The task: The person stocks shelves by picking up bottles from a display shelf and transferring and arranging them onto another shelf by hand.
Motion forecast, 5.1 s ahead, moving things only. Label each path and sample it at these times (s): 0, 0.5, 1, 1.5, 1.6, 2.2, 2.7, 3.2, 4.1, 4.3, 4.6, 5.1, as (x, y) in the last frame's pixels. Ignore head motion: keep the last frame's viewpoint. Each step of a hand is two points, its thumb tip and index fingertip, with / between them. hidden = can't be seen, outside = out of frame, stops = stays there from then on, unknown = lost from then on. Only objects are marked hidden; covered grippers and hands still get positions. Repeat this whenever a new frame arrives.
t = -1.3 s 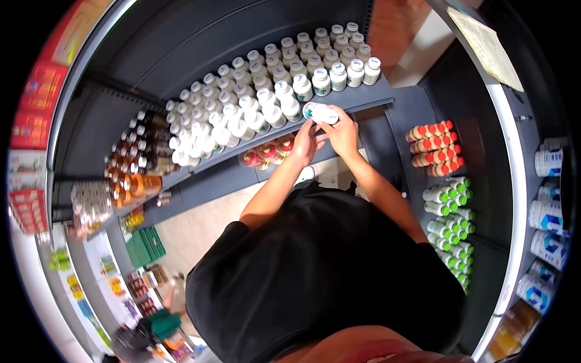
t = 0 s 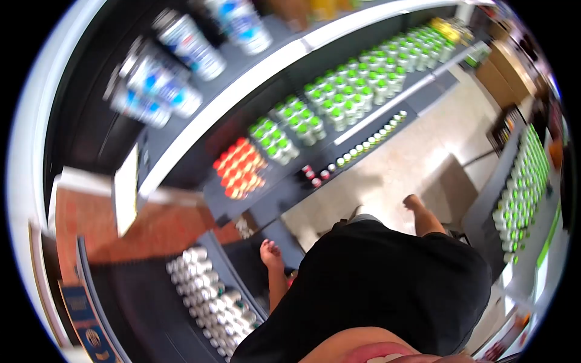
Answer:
left hand: (266, 243)/(267, 240) (392, 149)/(390, 154) (382, 148)/(376, 151) (425, 125)/(423, 128) (430, 127)/(429, 129) (445, 99)/(444, 101) (475, 105)/(472, 106) (495, 123)/(492, 124) (561, 186)/(563, 190) unknown
right hand: (402, 205)/(401, 203) (411, 223)/(410, 221) (403, 257)/(401, 258) (447, 194)/(446, 193) (450, 194)/(450, 193) (479, 171)/(477, 171) (476, 165)/(473, 167) (465, 153)/(462, 157) (457, 150)/(454, 149) (465, 139)/(463, 139) (483, 140)/(480, 140) (555, 195)/(555, 202)

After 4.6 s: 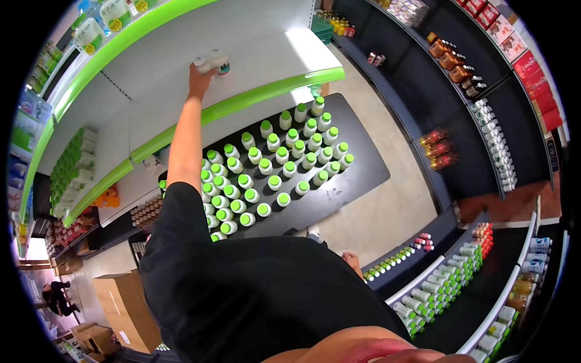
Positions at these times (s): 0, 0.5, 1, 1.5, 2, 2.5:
white bottle with white cap: (203, 66) (212, 80) (205, 82) (277, 156) (358, 218) (411, 241)
left hand: (216, 68)/(201, 60) (220, 86)/(203, 80) (216, 93)/(201, 81) (269, 166)/(270, 146) (353, 236)/(360, 220) (408, 254)/(415, 242)
right hand: (344, 252)/(343, 253) (297, 128)/(299, 119) (201, 85)/(199, 76) (285, 161)/(290, 150) (370, 224)/(378, 214) (419, 243)/(421, 239)

